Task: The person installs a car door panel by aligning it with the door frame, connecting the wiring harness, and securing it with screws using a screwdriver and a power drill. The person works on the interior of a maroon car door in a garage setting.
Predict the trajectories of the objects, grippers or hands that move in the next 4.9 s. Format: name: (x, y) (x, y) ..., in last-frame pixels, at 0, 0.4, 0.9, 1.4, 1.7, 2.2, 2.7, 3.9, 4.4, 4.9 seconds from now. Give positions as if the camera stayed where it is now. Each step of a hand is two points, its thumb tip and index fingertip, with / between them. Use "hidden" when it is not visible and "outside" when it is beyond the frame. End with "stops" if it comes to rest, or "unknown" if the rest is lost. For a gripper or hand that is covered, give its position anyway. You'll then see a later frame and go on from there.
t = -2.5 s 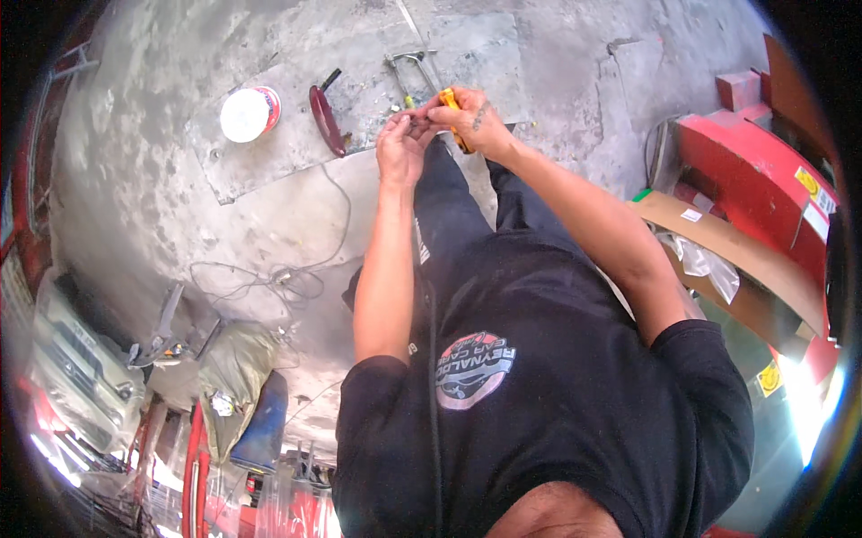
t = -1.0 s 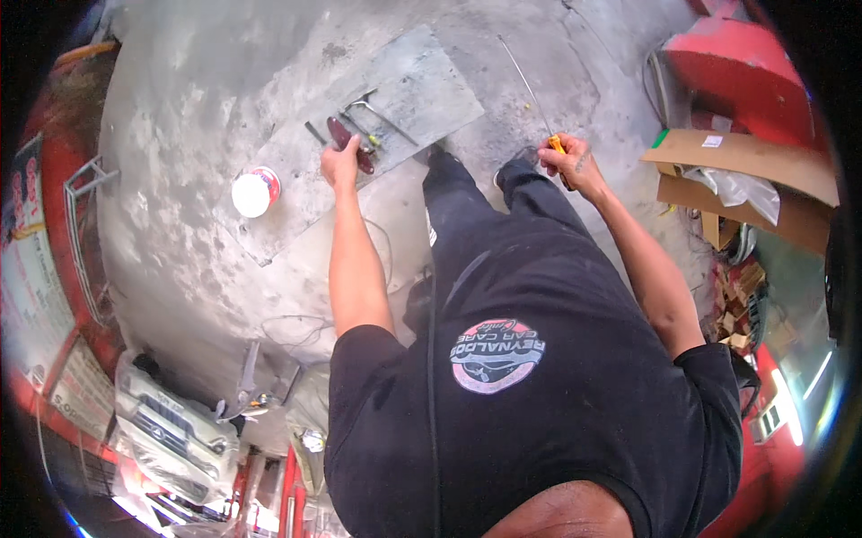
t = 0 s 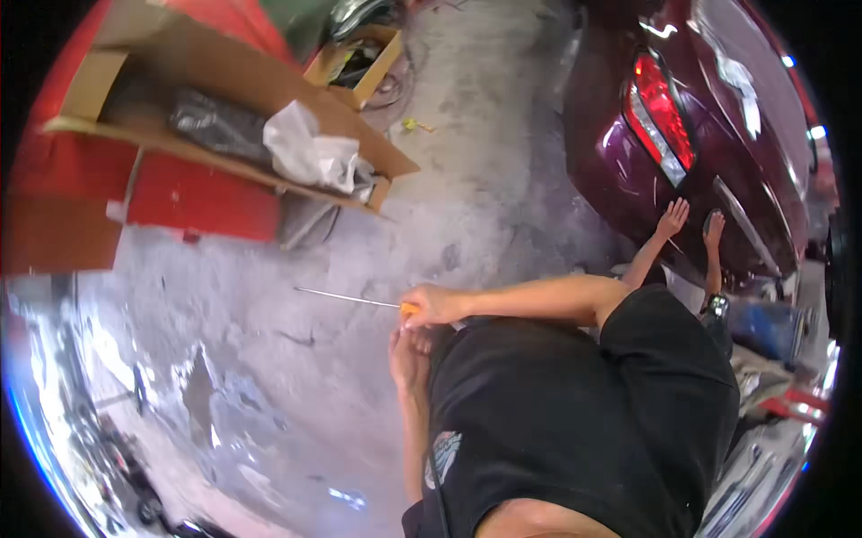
long screwdriver with yellow handle: (377, 304) (436, 167) (511, 37) outside outside outside outside hidden outside outside
work lamp with yellow handle: hidden hidden hidden hidden hidden outside outside (647, 41) outside outside
handful of small screws: hidden (418, 209) (458, 52) outside outside outside outside hidden hidden hidden
left hand: (403, 329)/(408, 323) (416, 199)/(421, 201) (469, 36)/(474, 38) outside outside outside outside outside outside (497, 12)/(496, 11)
right hand: (409, 329)/(407, 324) (450, 199)/(451, 202) (528, 58)/(525, 57) outside outside outside outside (642, 40)/(647, 43) outside outside

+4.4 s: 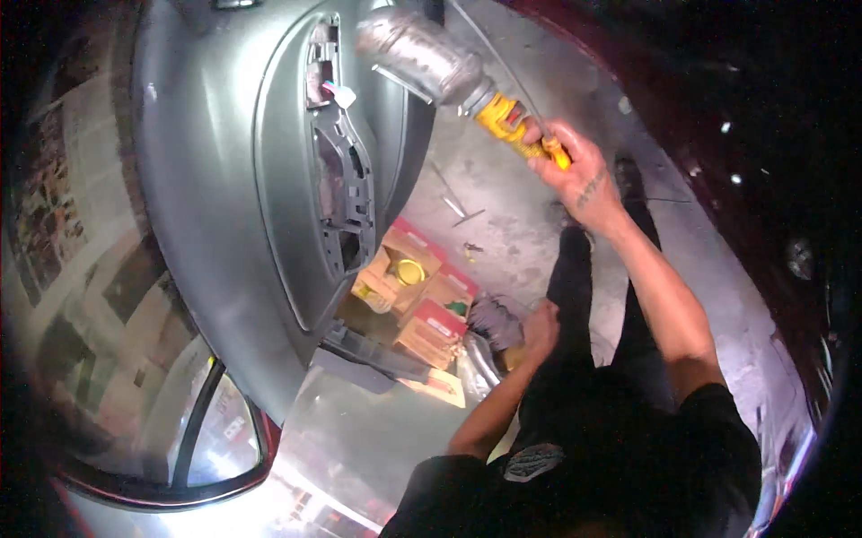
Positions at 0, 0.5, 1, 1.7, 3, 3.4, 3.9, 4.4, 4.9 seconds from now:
long screwdriver with yellow handle: (523, 94) (497, 122) (497, 127) (495, 146) (541, 137) (629, 90) (613, 147) (589, 215) (555, 286)
work lamp with yellow handle: (455, 81) (435, 115) (432, 114) (403, 160) (442, 164) (547, 90) hidden hidden hidden
handful of small screws: hidden hidden hidden hidden hidden hidden hidden (480, 322) (459, 330)
small silver screw: hidden hidden hidden hidden hidden hidden hidden (461, 316) (432, 325)
left hand: (554, 310)/(549, 310) (564, 291)/(561, 290) (562, 291)/(559, 288) (566, 293)/(565, 287) (567, 285)/(564, 285) (575, 296)/(575, 301) (560, 297)/(571, 297) (457, 310)/(467, 290) (429, 315)/(436, 304)
right hand: (543, 159)/(534, 135) (502, 175)/(497, 154) (490, 175)/(488, 153) (487, 199)/(485, 178) (542, 225)/(543, 196) (616, 188)/(627, 156) (702, 6)/(713, 14) (716, 2)/(727, 8) (617, 329)/(607, 285)

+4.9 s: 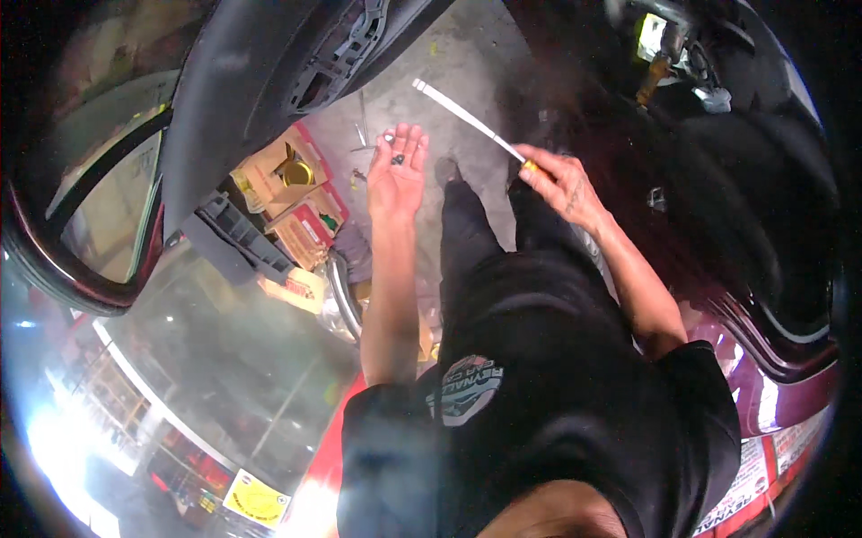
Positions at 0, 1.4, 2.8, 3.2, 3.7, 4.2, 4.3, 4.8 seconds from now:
long screwdriver with yellow handle: (490, 134) (464, 119) (436, 7) (421, 20) (421, 17) (423, 22) stops
small silver screw: (389, 137) (381, 69) outside stops
left hand: (380, 139)/(390, 132) (369, 66)/(380, 63) (385, 2)/outside (408, 19)/(417, 23) (418, 18)/(426, 27) (417, 17)/(421, 25) (415, 15)/(421, 24) (424, 19)/(435, 28)
right hand: (527, 170)/(522, 147) (501, 159)/(492, 134) (464, 28)/(455, 18) (449, 46)/(441, 38) (457, 54)/(451, 36) (461, 70)/(459, 42) (460, 60)/(459, 43) (465, 64)/(463, 41)

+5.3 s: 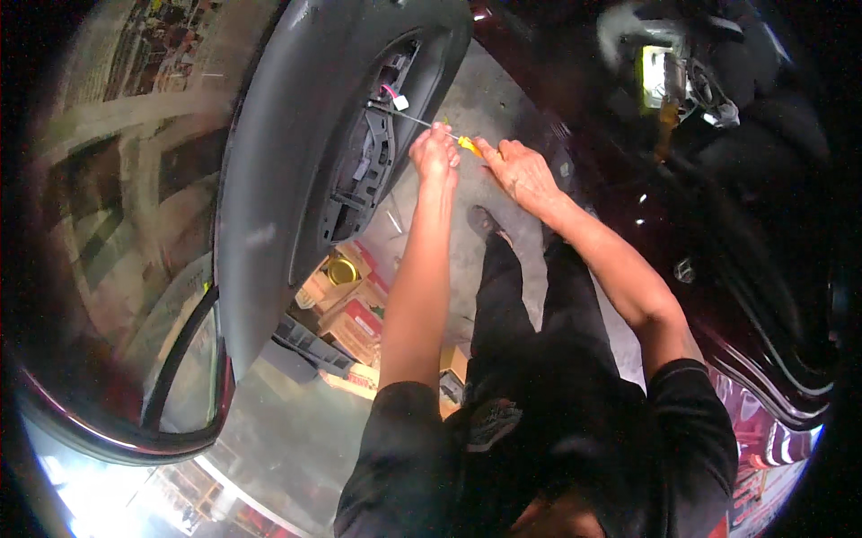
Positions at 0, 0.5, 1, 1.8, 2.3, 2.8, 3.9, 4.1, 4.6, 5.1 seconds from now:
long screwdriver with yellow handle: (439, 129) (437, 129) (435, 128) (446, 132) (443, 127) (442, 116) (437, 115) (437, 118) (439, 116) (448, 114)
left hand: (438, 122)/(449, 129) (440, 123)/(453, 131) (437, 120)/(449, 128) (452, 156)/(462, 157) (405, 312)/(410, 311) (234, 392)/(230, 392) (238, 385)/(234, 385) (239, 386)/(236, 387) (238, 387)/(233, 383) (235, 381)/(234, 380)
right hand: (482, 164)/(481, 143) (483, 162)/(482, 143) (480, 161)/(480, 138) (481, 152)/(478, 156) (475, 140)/(473, 146) (484, 139)/(482, 124) (474, 135)/(473, 120) (468, 132)/(464, 125) (463, 122)/(454, 112) (467, 122)/(460, 114)

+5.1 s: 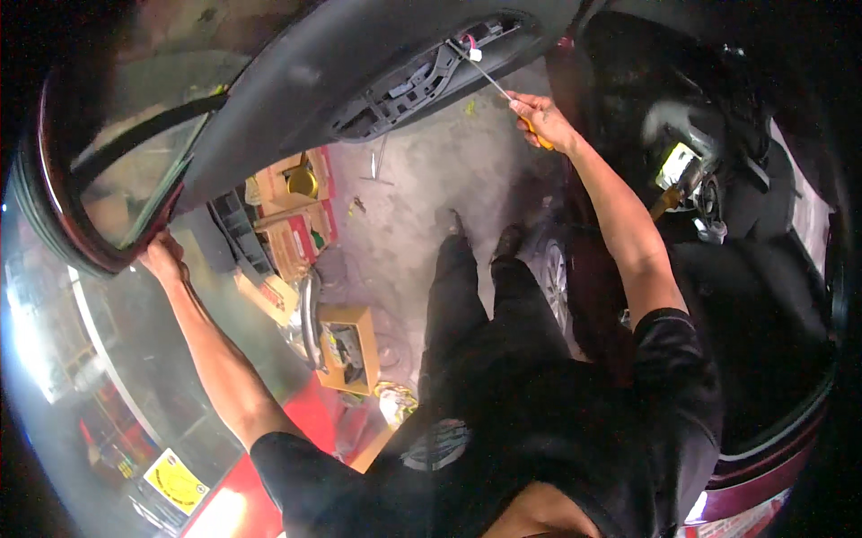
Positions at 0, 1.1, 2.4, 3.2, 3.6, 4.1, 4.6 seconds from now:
long screwdriver with yellow handle: (501, 90) (395, 353) (387, 358) (387, 372) (368, 391) hidden hidden
left hand: (164, 228)/(163, 227) (380, 381)/(387, 381) (382, 359)/(386, 353) (386, 374)/(388, 371) (361, 387)/(365, 385) (342, 398)/(343, 390) (375, 353)/(375, 344)
right hand: (514, 104)/(508, 97) (410, 362)/(413, 357) (353, 391)/(352, 390) (358, 393)/(358, 389) (355, 387)/(355, 382) (338, 395)/(342, 388) (379, 349)/(380, 342)

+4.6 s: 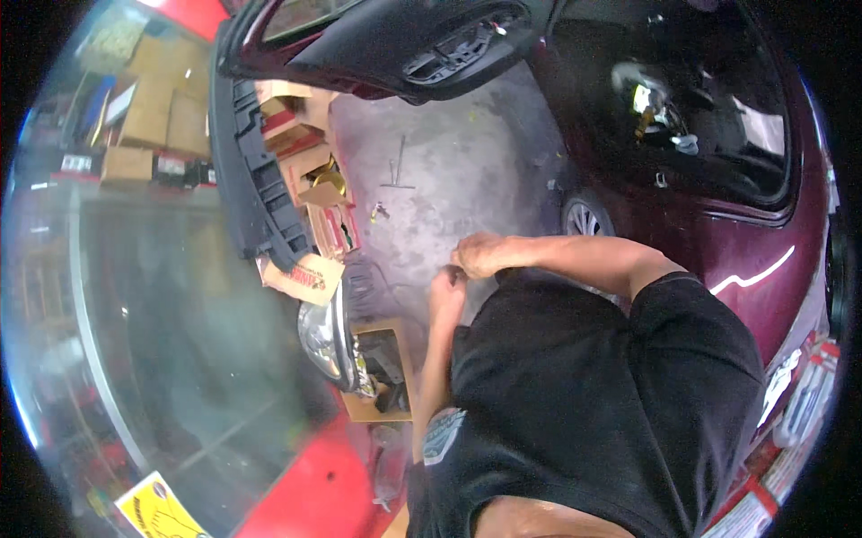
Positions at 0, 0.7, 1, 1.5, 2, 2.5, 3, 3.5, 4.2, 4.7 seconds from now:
long screwdriver with yellow handle: hidden (506, 180) (509, 153) (541, 119) (522, 110) (487, 89) (476, 88) (473, 87) (464, 86) (465, 89)
small silver screw: hidden hidden (439, 106) (465, 87) (451, 79) (428, 65) (422, 63) (414, 66) (422, 58) (422, 58)
left hand: (462, 273)/(457, 269) (437, 165)/(441, 167) (425, 107)/(431, 105) (450, 86)/(457, 87) (441, 77)/(447, 79) (422, 63)/(427, 67) (419, 63)/(419, 67) (416, 72)/(419, 74) (435, 80)/(437, 85) (453, 88)/(458, 96)
right hand: (464, 271)/(462, 267) (536, 204)/(532, 199) (549, 185)/(543, 174) (582, 147)/(573, 135) (555, 135)/(549, 132) (507, 115)/(500, 105) (495, 111)/(487, 104) (490, 109)/(484, 102) (482, 109)/(475, 104) (484, 115)/(484, 108)

